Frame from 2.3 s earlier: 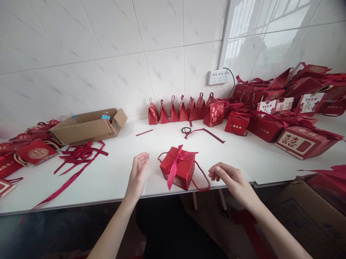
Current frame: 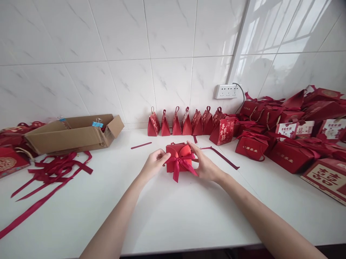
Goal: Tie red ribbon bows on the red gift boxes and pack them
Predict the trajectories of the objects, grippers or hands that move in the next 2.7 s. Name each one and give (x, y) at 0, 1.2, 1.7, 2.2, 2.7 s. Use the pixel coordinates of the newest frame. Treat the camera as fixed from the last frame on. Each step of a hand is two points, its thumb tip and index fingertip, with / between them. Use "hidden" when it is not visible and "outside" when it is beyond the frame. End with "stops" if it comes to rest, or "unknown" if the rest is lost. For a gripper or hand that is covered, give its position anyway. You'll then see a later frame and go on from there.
left hand: (170, 153)/(164, 160) (171, 153)/(167, 159) (170, 152)/(165, 157) (180, 164)/(178, 167) (179, 165)/(179, 167)
right hand: (189, 170)/(188, 142) (193, 150)/(195, 156) (188, 171)/(190, 142) (183, 170)/(189, 140) (185, 169)/(192, 140)

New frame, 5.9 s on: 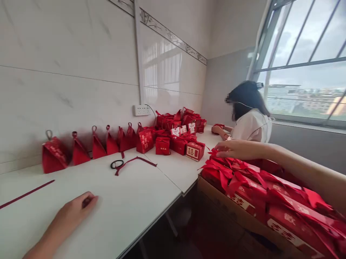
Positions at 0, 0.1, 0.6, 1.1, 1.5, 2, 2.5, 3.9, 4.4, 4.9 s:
red gift box with gold lettering and round emblem: (163, 145) (163, 145) (157, 148) (105, 160) (91, 193) (97, 195) (98, 197) stops
right hand: (221, 151)/(223, 152) (190, 160)/(193, 157) (150, 142)/(161, 134) (114, 167)/(112, 139) (103, 195)/(102, 166) (108, 166)/(107, 179) (105, 171)/(107, 171) (100, 174)/(111, 178) (98, 176)/(109, 178) (100, 177)/(112, 180)

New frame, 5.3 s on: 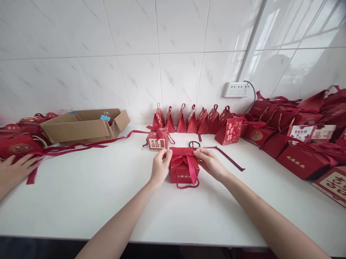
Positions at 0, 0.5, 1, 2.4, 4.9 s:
red gift box with gold lettering and round emblem: (184, 166) (182, 165) (183, 164) (182, 157) hidden
left hand: (172, 150)/(166, 160) (170, 149)/(166, 159) (174, 151)/(171, 156) (170, 149)/(167, 139) unknown
right hand: (193, 151)/(200, 159) (194, 155)/(198, 158) (194, 171)/(191, 139) (194, 171)/(192, 140) unknown

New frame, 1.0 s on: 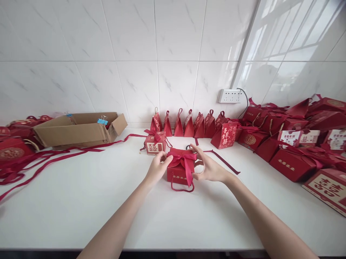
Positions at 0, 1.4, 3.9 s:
red gift box with gold lettering and round emblem: (181, 168) (180, 161) outside
left hand: (172, 155)/(169, 160) (168, 152)/(165, 143) unknown

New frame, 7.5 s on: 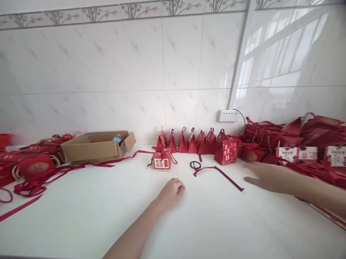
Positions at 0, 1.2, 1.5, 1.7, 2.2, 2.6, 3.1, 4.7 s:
red gift box with cream double-happiness panel: (162, 160) (162, 160) (162, 160) (162, 160) (162, 160) (162, 162) (163, 159) (188, 185)
red pyramid gift box with loop: (183, 144) (181, 131) (181, 139) (182, 145) stops
left hand: (181, 187)/(185, 191) (178, 184)/(181, 184) (178, 185)/(182, 183) (178, 185)/(182, 181) (178, 184)/(182, 183) (163, 171)/(155, 164) (168, 160)/(151, 153) (181, 172)/(181, 168)
right hand: (229, 168)/(228, 163) (183, 129)/(184, 127) unknown

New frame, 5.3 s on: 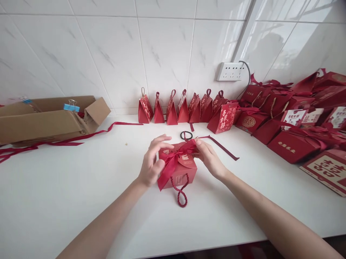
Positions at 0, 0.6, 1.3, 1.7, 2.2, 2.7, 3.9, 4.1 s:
red gift box with cream double-happiness panel: (179, 166) (178, 166) (182, 168) (184, 168) (182, 167) (182, 171) (177, 209) (177, 214)
left hand: (166, 155)/(173, 148) (162, 160)/(150, 173) (146, 144)/(131, 153) (100, 121)/(93, 135) (175, 151)/(176, 153) (177, 159)/(178, 159) (175, 194)/(168, 195) (172, 190)/(170, 190)
right hand: (194, 139)/(190, 151) (187, 149)/(185, 156) (201, 137)/(209, 148) (247, 101)/(252, 117) (187, 150)/(186, 157) (187, 155)/(185, 158) (178, 185)/(179, 190) (180, 187)/(181, 193)

